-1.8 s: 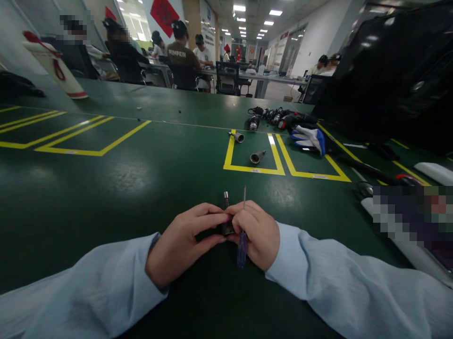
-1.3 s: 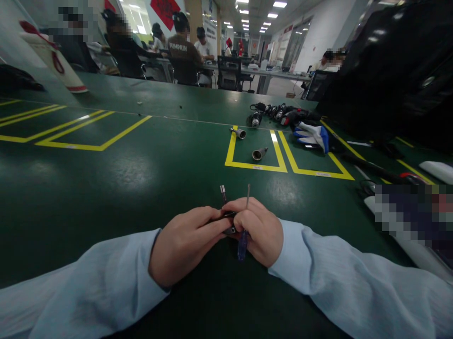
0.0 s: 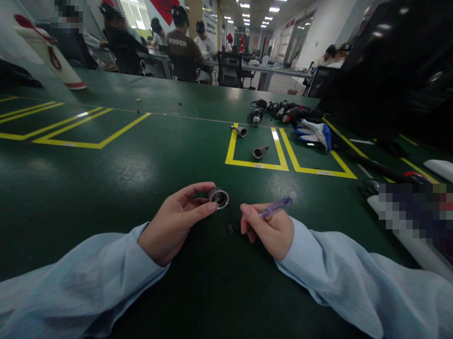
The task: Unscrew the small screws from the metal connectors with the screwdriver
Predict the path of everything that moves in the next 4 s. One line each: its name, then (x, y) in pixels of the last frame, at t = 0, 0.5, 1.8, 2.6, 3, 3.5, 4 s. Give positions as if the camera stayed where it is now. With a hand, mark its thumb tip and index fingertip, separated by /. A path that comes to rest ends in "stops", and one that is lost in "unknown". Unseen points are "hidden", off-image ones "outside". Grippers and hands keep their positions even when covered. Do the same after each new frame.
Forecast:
purple-handled screwdriver: (266, 212) (273, 230) (243, 256) (267, 204) (260, 210) (267, 207) (255, 229)
left hand: (218, 204)/(216, 186) (220, 209)/(221, 188) (222, 205)/(221, 195) (220, 203)/(217, 190) stops
right hand: (241, 205)/(243, 233) (247, 215)/(234, 226) (219, 233)/(218, 232) (244, 197)/(246, 229) (235, 205)/(242, 234) (246, 197)/(237, 221) (231, 232)/(230, 232)

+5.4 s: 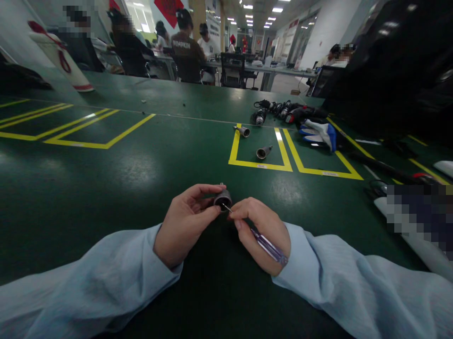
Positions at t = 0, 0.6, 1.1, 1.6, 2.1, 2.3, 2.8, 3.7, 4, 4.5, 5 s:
purple-handled screwdriver: (258, 237) (253, 245) (278, 219) (274, 221) (242, 262) (238, 253) (244, 241) (246, 236) (243, 240) stops
metal connector: (222, 199) (222, 201) (220, 200) (221, 201) (216, 191) (214, 190) (211, 191) (212, 194) stops
left hand: (226, 206)/(224, 190) (223, 205)/(229, 199) (220, 203)/(224, 194) (224, 204)/(226, 191) (219, 192)/(218, 177) (217, 192)/(216, 175) (217, 196)/(217, 178) (220, 199)/(219, 185) (220, 196)/(217, 182) (223, 196)/(220, 185) (221, 198)/(220, 187)
right hand: (239, 222)/(231, 226) (237, 229)/(229, 231) (258, 224)/(256, 230) (256, 222)/(255, 231) (223, 245)/(225, 252) (222, 242)/(222, 244) (230, 227)/(227, 232) (231, 223)/(224, 225) (228, 224)/(224, 227) stops

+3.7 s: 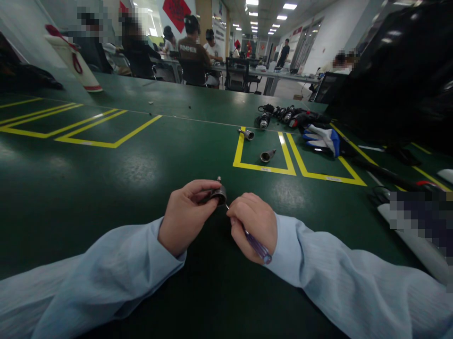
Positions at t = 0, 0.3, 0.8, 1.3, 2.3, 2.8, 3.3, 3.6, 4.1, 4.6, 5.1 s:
purple-handled screwdriver: (249, 236) (246, 241) (247, 243) (247, 243) (245, 246) (240, 257) (247, 244) (272, 157) (250, 180) (242, 243) (265, 200)
metal connector: (219, 194) (218, 194) (220, 195) (221, 196) (216, 191) (173, 139) stops
metal connector: (267, 156) (267, 156) (267, 156) (267, 156) (267, 156) (267, 156) (267, 156) (269, 155) (252, 168) (234, 215) (237, 224)
left hand: (225, 199)/(224, 186) (225, 197)/(222, 183) (228, 196)/(225, 186) (226, 198)/(225, 188) (216, 187)/(217, 179) (175, 137)/(169, 126) (224, 189)/(230, 169) (233, 208)/(244, 184) (232, 207)/(239, 198) unknown
right hand: (235, 223)/(228, 225) (232, 224)/(228, 227) (231, 226)/(230, 228) (232, 225)/(230, 229) (230, 233)/(227, 236) (222, 254)/(223, 244) (230, 229)/(222, 225) (259, 153)/(262, 146) (246, 179)/(243, 173) (229, 256)/(222, 235) (250, 217)/(248, 195)

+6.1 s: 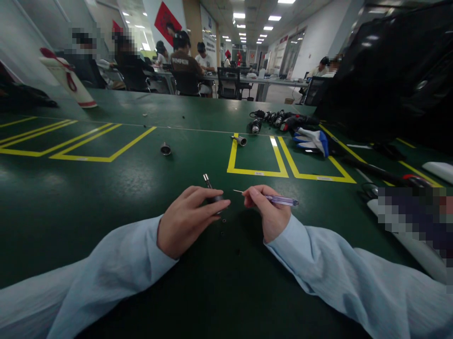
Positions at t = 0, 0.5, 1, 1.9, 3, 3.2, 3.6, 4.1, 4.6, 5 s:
purple-handled screwdriver: (269, 198) (263, 209) (260, 211) (248, 231) (258, 210) (257, 213) (254, 235) (249, 245) (246, 247) (245, 250)
metal connector: (214, 196) (211, 198) (212, 199) (214, 202) (214, 202) (214, 202) (215, 202) (216, 201) (217, 206) (216, 206)
left hand: (213, 213)/(230, 204) (216, 209)/(219, 189) (216, 210)/(219, 192) (219, 211)/(221, 193) (217, 205)/(219, 192) (218, 206)/(219, 193) (218, 206)/(219, 192) (218, 206)/(219, 191) (223, 209)/(221, 196) (221, 208)/(222, 196)
right hand: (250, 190)/(243, 197) (240, 194)/(238, 222) (235, 198)/(239, 228) (227, 221)/(224, 231) (234, 202)/(243, 230) (230, 205)/(240, 233) (225, 226)/(241, 246) (225, 234)/(229, 238) (220, 232)/(227, 234) (219, 234)/(227, 237)

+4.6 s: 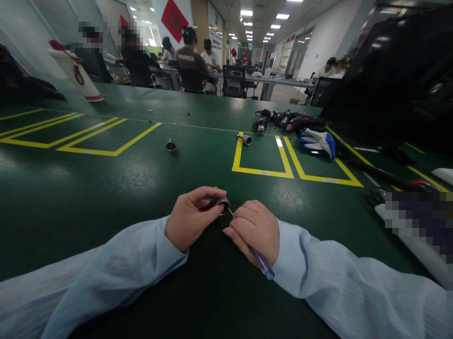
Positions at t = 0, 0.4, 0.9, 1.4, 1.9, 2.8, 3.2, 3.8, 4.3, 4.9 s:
purple-handled screwdriver: (252, 248) (251, 251) (246, 255) (249, 254) (260, 238) (265, 215) (264, 217) (267, 212) (259, 226) (255, 237)
right hand: (226, 231)/(232, 234) (225, 234)/(232, 237) (221, 233)/(233, 238) (223, 233)/(232, 237) (233, 221)/(240, 241) (236, 217)/(264, 239) (234, 221)/(262, 244) (242, 205)/(259, 237) (234, 219)/(236, 230) (228, 227)/(231, 234)

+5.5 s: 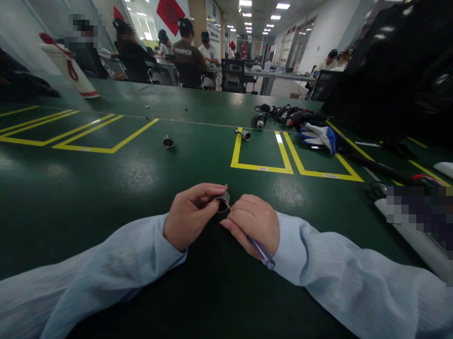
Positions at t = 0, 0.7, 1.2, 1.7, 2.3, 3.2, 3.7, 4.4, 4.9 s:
purple-handled screwdriver: (251, 239) (250, 243) (255, 248) (232, 278) (246, 225) (245, 226) (260, 195) (257, 208) (257, 201)
metal connector: (222, 201) (155, 150) (158, 142) (158, 142) (158, 142) (146, 147) (191, 180) (222, 196) (223, 197)
left hand: (223, 201)/(228, 195) (159, 148)/(145, 129) (176, 157)/(169, 134) (247, 332)/(259, 284) (167, 157)/(165, 154) (159, 151)/(152, 145) (201, 191)/(190, 181) (230, 203)/(223, 203) (229, 203)/(224, 204)
right hand: (223, 224)/(229, 228) (222, 240)/(236, 239) (228, 238)/(232, 239) (209, 290)/(189, 264) (229, 225)/(218, 220) (229, 225)/(219, 222) (246, 184)/(228, 204) (239, 204)/(235, 206) (237, 201)/(235, 199)

